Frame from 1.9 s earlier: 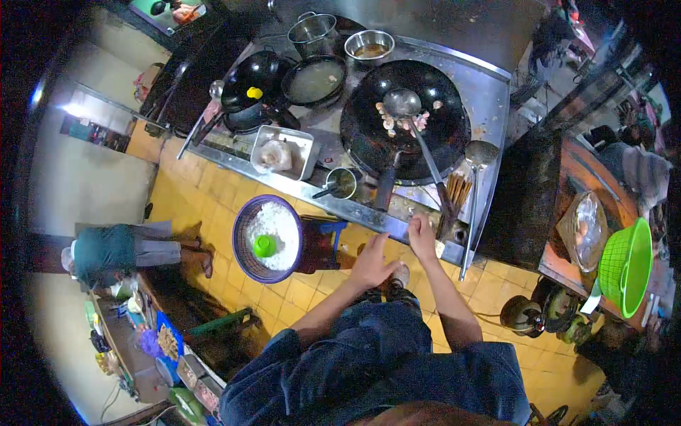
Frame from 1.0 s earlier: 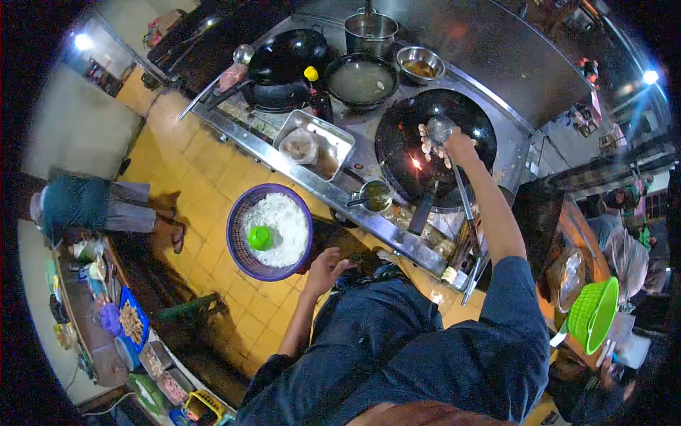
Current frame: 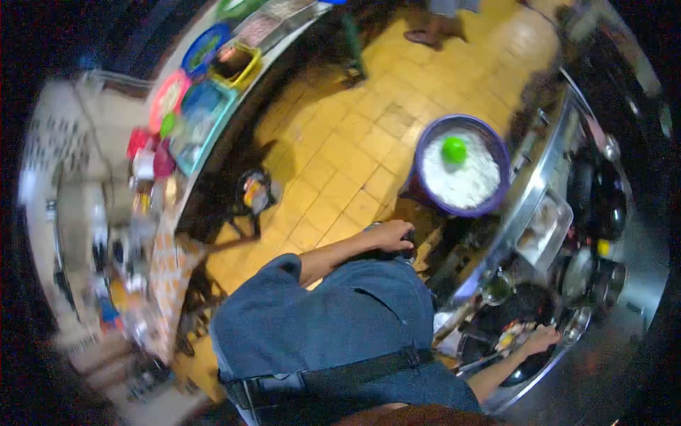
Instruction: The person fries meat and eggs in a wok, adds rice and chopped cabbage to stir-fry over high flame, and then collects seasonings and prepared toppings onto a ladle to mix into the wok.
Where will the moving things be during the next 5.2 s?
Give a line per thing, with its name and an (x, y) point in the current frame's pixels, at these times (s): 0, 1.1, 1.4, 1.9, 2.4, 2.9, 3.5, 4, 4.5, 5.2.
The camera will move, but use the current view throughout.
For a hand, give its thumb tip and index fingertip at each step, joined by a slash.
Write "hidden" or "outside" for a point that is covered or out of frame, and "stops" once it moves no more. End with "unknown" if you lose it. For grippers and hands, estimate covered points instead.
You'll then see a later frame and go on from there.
long metal ladle with dark grip: (490, 357) (490, 357) (491, 356) (494, 369) (523, 389) (576, 343) (545, 385) (571, 370) (501, 383) (487, 400)
left hand: (410, 244)/(411, 227) (430, 227)/(435, 217) (452, 265)/(459, 256) (467, 336)/(468, 326) (468, 322)/(474, 312) (444, 241)/(442, 235) (468, 260)/(468, 255) (460, 262)/(463, 258) (455, 270)/(458, 265) (398, 357)/(394, 359)
right hand: (551, 320)/(553, 326) (505, 337)/(521, 347) (463, 367)/(465, 364) (450, 374)/(456, 378) (483, 396)/(490, 402) (566, 343)/(561, 347) (506, 392)/(512, 391) (543, 372)/(549, 376) (454, 376)/(454, 376) (456, 368)/(456, 371)

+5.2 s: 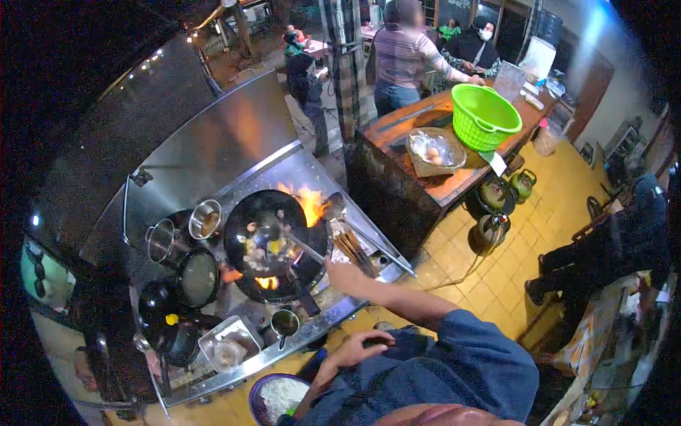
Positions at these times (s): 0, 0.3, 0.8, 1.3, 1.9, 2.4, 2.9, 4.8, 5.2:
left hand: (386, 347)/(391, 338) (427, 346)/(436, 335) (435, 337)/(440, 332) (362, 350)/(363, 337) (355, 388)/(346, 382) outside outside outside outside
right hand: (332, 274)/(333, 265) (334, 259)/(336, 250) (334, 279)/(338, 272) (325, 260)/(325, 255) (356, 342)/(356, 344) (383, 393)/(376, 395) unknown

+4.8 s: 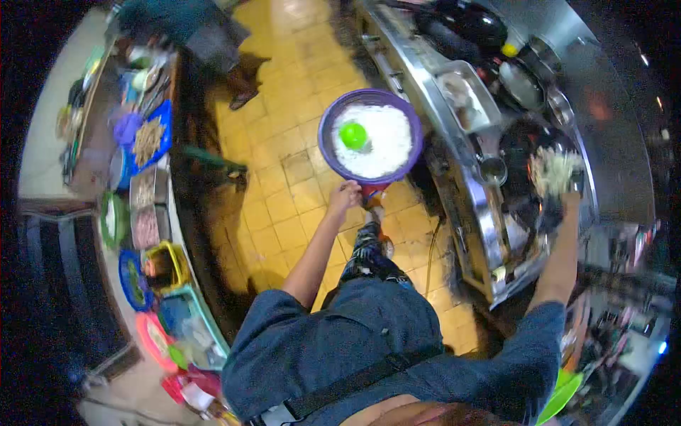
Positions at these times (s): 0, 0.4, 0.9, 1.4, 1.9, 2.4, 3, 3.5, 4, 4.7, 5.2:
small green plastic bowl: (353, 135) (353, 135) (372, 121) (360, 145) (378, 123) (384, 157) (350, 141) (357, 172) (362, 173) (546, 159) (416, 118)
left hand: (352, 182)/(354, 181) (341, 164)/(326, 164) (342, 166)/(322, 163) (343, 164)/(323, 160) (341, 164)/(322, 160) (341, 165)/(323, 162) (341, 165)/(323, 163) (337, 162)/(325, 163) (337, 163)/(325, 164) (535, 106)/(531, 94) (341, 159)/(321, 165)
right hand: (564, 179)/(569, 178) (381, 130)/(376, 118) (368, 123)/(373, 106) (365, 142)/(356, 132) (378, 124)/(370, 121) (380, 157)/(374, 145) (358, 140)/(348, 125) (362, 166)/(354, 156) (367, 166)/(359, 158) (549, 150)/(548, 148) (422, 115)/(421, 97)

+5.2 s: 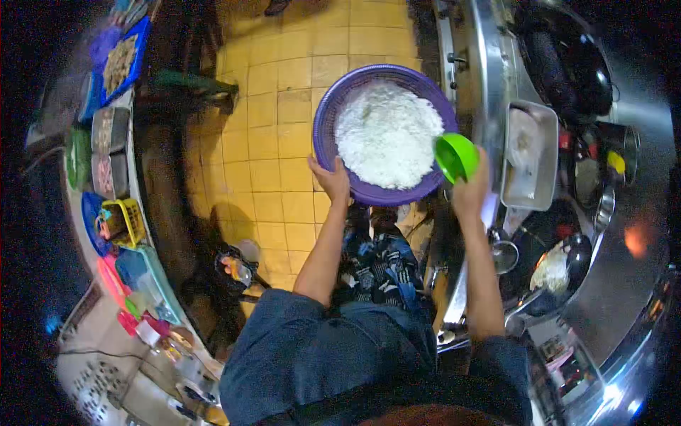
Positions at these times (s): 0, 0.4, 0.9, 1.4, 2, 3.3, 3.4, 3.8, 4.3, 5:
long metal ladle with dark grip: (526, 300) (526, 300) (526, 300) (526, 300) (526, 300) (526, 300) (526, 300) (532, 308) (533, 314) (583, 351)
small green plastic bowl: (456, 157) (371, 93) (344, 128) (362, 121) (362, 129) (552, 302) (548, 321) (454, 194) (368, 142) (372, 168)
left hand: (335, 157)/(308, 155) (333, 159)/(312, 151) (328, 154)/(314, 148) (326, 156)/(313, 149) (329, 157)/(314, 151) (589, 300)/(593, 284) (582, 300)/(587, 285) (443, 189)/(448, 175) (368, 162)/(361, 154) (437, 202)/(435, 189)
right hand: (468, 170)/(481, 145) (368, 112)/(384, 88) (351, 141)/(349, 120) (368, 137)/(367, 116) (377, 142)/(364, 123) (553, 306)/(557, 302) (553, 310)/(559, 310) (502, 306)/(507, 308) (498, 328)/(496, 324) (609, 375)/(607, 368)

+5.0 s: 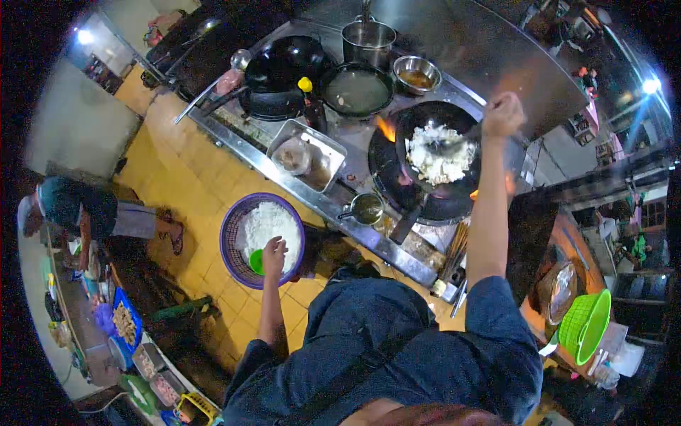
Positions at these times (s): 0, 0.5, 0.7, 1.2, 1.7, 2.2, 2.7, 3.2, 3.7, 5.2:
long metal ladle with dark grip: (468, 136) (458, 133) (457, 138) (463, 144) (465, 136) (469, 133) (475, 142) (484, 154) (474, 130) (461, 138)
left hand: (283, 239)/(282, 235) (290, 237)/(288, 232) (295, 228)/(294, 223) (300, 230)/(300, 226) (294, 243)/(293, 238) (312, 242)/(310, 238) (318, 238)/(315, 233) (326, 235)/(323, 229) (321, 238)/(319, 232) (338, 239)/(335, 231)
right hand: (512, 83)/(501, 91) (505, 82)/(496, 91) (505, 75)/(500, 85) (504, 89)/(494, 93) (505, 99)/(500, 107) (513, 82)/(504, 92) (522, 86)/(513, 100) (503, 106)/(498, 113) (520, 96)/(510, 107) (521, 104)/(510, 113)

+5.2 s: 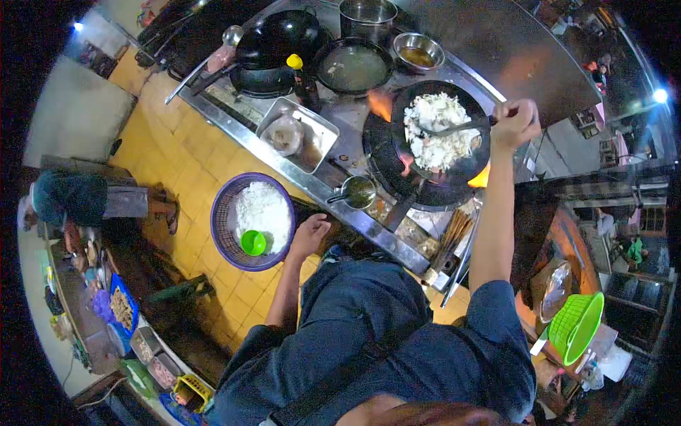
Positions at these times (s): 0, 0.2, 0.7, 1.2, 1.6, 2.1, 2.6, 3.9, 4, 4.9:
black wok with handle: (441, 130) (441, 130) (441, 130) (441, 130) (441, 130) (441, 130) (441, 130) (443, 133) (439, 144) (430, 155)
long metal ladle with dark grip: (462, 127) (459, 126) (465, 120) (471, 130) (475, 147) (457, 116) (447, 115) (446, 179) (453, 192) (475, 205)
left hand: (327, 224)/(324, 215) (328, 222)/(325, 213) (331, 222)/(329, 214) (344, 230)/(343, 222) (346, 234)/(344, 224) (340, 236)/(337, 225) (341, 234)/(339, 225) (422, 210)/(420, 218) (437, 217)/(434, 225) (410, 235)/(406, 240)
right hand: (532, 95)/(518, 104) (524, 99)/(512, 109) (510, 85)/(501, 93) (508, 92)/(499, 102) (505, 106)/(498, 114) (522, 79)/(509, 89) (514, 65)/(502, 76) (448, 218)/(449, 211) (464, 242)/(469, 224) (474, 275)/(485, 254)

